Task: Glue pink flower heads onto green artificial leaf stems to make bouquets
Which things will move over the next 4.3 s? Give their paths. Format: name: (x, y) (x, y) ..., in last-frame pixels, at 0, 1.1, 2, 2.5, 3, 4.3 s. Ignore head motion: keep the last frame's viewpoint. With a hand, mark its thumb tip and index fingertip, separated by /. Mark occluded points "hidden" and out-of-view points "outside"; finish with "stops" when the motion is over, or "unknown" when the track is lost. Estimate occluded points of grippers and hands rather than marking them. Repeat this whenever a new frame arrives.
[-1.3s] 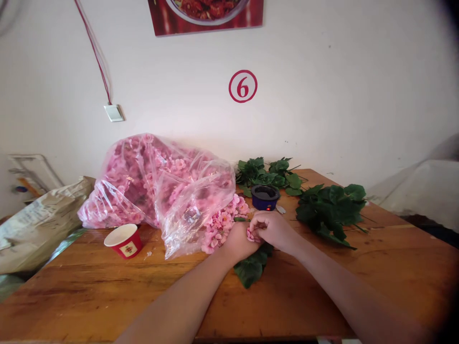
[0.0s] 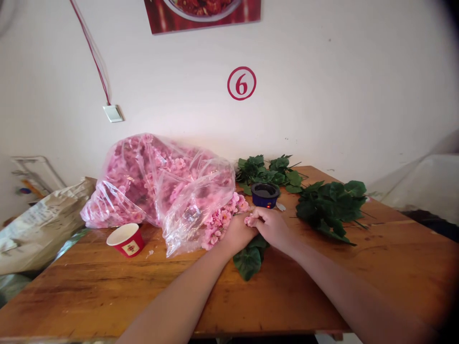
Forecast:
green artificial leaf stem: (250, 256) (253, 256) (249, 252) (241, 218) (235, 213) (247, 238)
pink flower head: (251, 221) (262, 182) (266, 178) (278, 188) (286, 201) (282, 218)
left hand: (260, 226)/(257, 227) (272, 240)/(259, 236) (260, 220)/(258, 221) (267, 241)/(265, 239) (260, 231)/(260, 228) (262, 229)/(261, 230)
right hand: (250, 216)/(255, 223) (256, 179)/(264, 181) (263, 173)/(269, 177) (269, 181)/(279, 186) (277, 189)/(288, 196) (274, 206)/(282, 213)

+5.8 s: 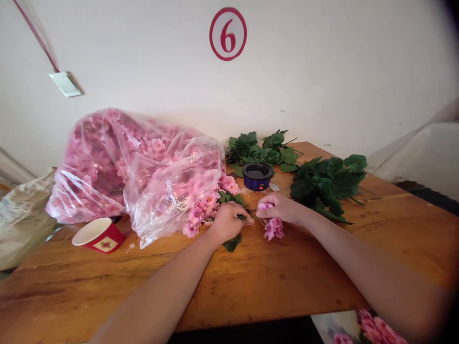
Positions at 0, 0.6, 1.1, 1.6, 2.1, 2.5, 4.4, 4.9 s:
green artificial leaf stem: (234, 229) (234, 230) (243, 231) (241, 231) (239, 232) (238, 237) (241, 250) (241, 250)
pink flower head: (271, 223) (272, 221) (282, 214) (277, 213) (273, 217) (278, 214) hidden hidden
pink flower head: hidden hidden hidden hidden hidden hidden (267, 205) (270, 216)
left hand: (254, 222)/(253, 222) (255, 217)/(253, 219) (254, 220)/(254, 213) (250, 216)/(251, 218) (249, 215)/(249, 218) (252, 219)/(251, 218) (264, 211)/(261, 208) (268, 214)/(270, 214)
right hand: (257, 216)/(266, 220) (259, 213)/(266, 216) (269, 210)/(275, 212) (264, 209)/(270, 212) (260, 209)/(266, 211) (262, 209)/(271, 209) unknown

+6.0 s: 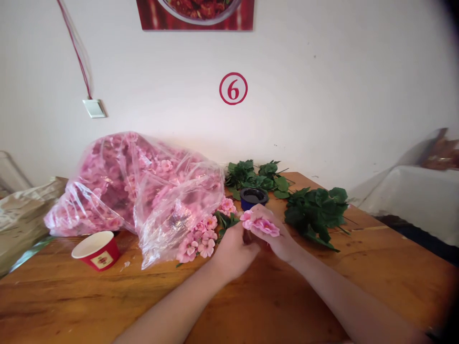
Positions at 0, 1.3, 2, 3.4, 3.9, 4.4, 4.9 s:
pink flower head: (260, 225) (254, 229) (253, 225) (242, 229) (243, 229) (243, 233) (245, 239)
left hand: (255, 245)/(262, 237) (258, 240)/(260, 237) (251, 240)/(254, 232) (255, 235)/(258, 236) (248, 233)/(249, 239) (247, 238)/(251, 242) (248, 246)/(252, 252)
right hand: (252, 227)/(250, 227) (253, 227)/(252, 221) (250, 232)/(245, 217) (255, 224)/(241, 211) (253, 221)/(250, 213) (253, 231)/(245, 219) (248, 239)/(254, 243)

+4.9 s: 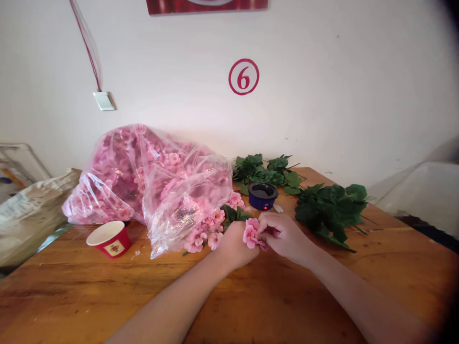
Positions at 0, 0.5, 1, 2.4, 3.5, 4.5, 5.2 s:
green artificial leaf stem: (235, 215) (235, 215) (235, 215) (235, 215) (235, 215) (245, 240) (249, 263)
pink flower head: hidden hidden hidden (274, 217) (274, 217) (276, 222) (287, 246)
pink flower head: (253, 234) (255, 239) (249, 234) (248, 234) (249, 232) (279, 199) (278, 203)
left hand: (257, 241)/(261, 247) (255, 244)/(258, 249) (256, 246)/(254, 248) (261, 251)/(259, 250) (261, 252)/(256, 244) (250, 214)/(250, 218) (263, 250)/(255, 238)
right hand: (257, 234)/(263, 239) (262, 233)/(262, 237) (255, 237)/(262, 244) (254, 233)/(244, 235) (251, 248)/(241, 237) (283, 198)/(283, 197) (277, 200)/(279, 203)

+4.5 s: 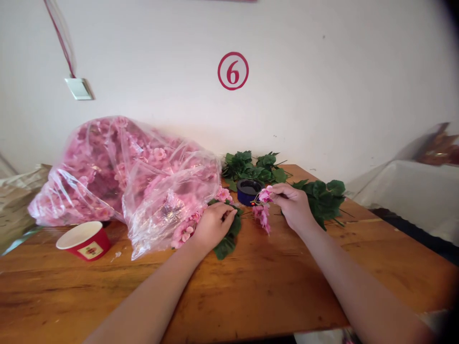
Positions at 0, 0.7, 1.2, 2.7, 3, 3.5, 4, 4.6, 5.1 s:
green artificial leaf stem: (228, 237) (227, 261) (228, 258) (227, 259) (226, 262) (225, 265) (223, 266) (222, 263) (226, 257)
pink flower head: (262, 218) (272, 241) (266, 227) (268, 239) stops
pink flower head: (265, 195) (264, 199) (262, 201) (263, 208) (259, 194) (244, 182) (245, 182) (262, 202) (262, 207)
left hand: (236, 211)/(237, 214) (249, 246)/(241, 234) (243, 232)/(242, 233) (241, 225)/(236, 226) (244, 230)/(239, 229) (244, 237)/(239, 231) (244, 236)/(239, 231) (242, 228)/(238, 228) (245, 229)/(240, 229)
right hand: (269, 194)/(269, 194) (263, 196)/(265, 199) (263, 199)/(263, 201) (263, 205)/(263, 208) (261, 188)/(258, 197) (246, 180)/(241, 182) (248, 178)/(244, 181) (264, 200)/(264, 199) (261, 205)/(262, 204)

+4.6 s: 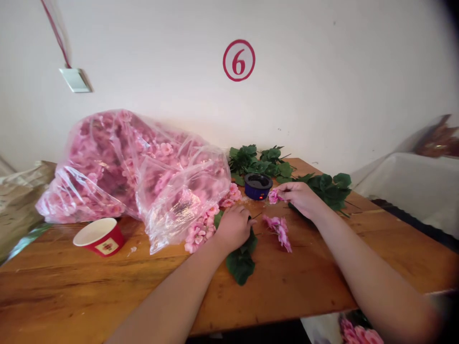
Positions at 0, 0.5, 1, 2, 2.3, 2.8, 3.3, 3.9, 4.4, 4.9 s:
green artificial leaf stem: (242, 255) (249, 247) (251, 246) (253, 248) (253, 249) (252, 250) (261, 243) stops
pink flower head: (279, 231) (282, 231) (283, 231) (284, 232) (284, 235) (285, 237) (290, 236) stops
pink flower head: (274, 196) (274, 201) (274, 202) (271, 204) (268, 206) (268, 206) (280, 205) (284, 216) (284, 216) hidden
pink flower head: hidden hidden hidden hidden hidden hidden hidden (253, 193) (272, 193) (276, 205)
left hand: (255, 222)/(250, 222) (257, 222)/(252, 223) (257, 222)/(252, 222) (257, 222)/(252, 224) (256, 223)/(252, 224) (257, 224)/(252, 224) (230, 199)/(231, 188) (250, 199)/(253, 193) (268, 208)/(260, 207) (278, 221)/(273, 216)
right hand: (276, 195)/(275, 193) (274, 199)/(273, 198) (275, 200)/(275, 199) (268, 215)/(264, 203) (265, 217)/(263, 209) (265, 217)/(264, 210) (270, 210)/(276, 210) (279, 197)/(274, 197) (266, 225)/(252, 210) (260, 217)/(272, 221)

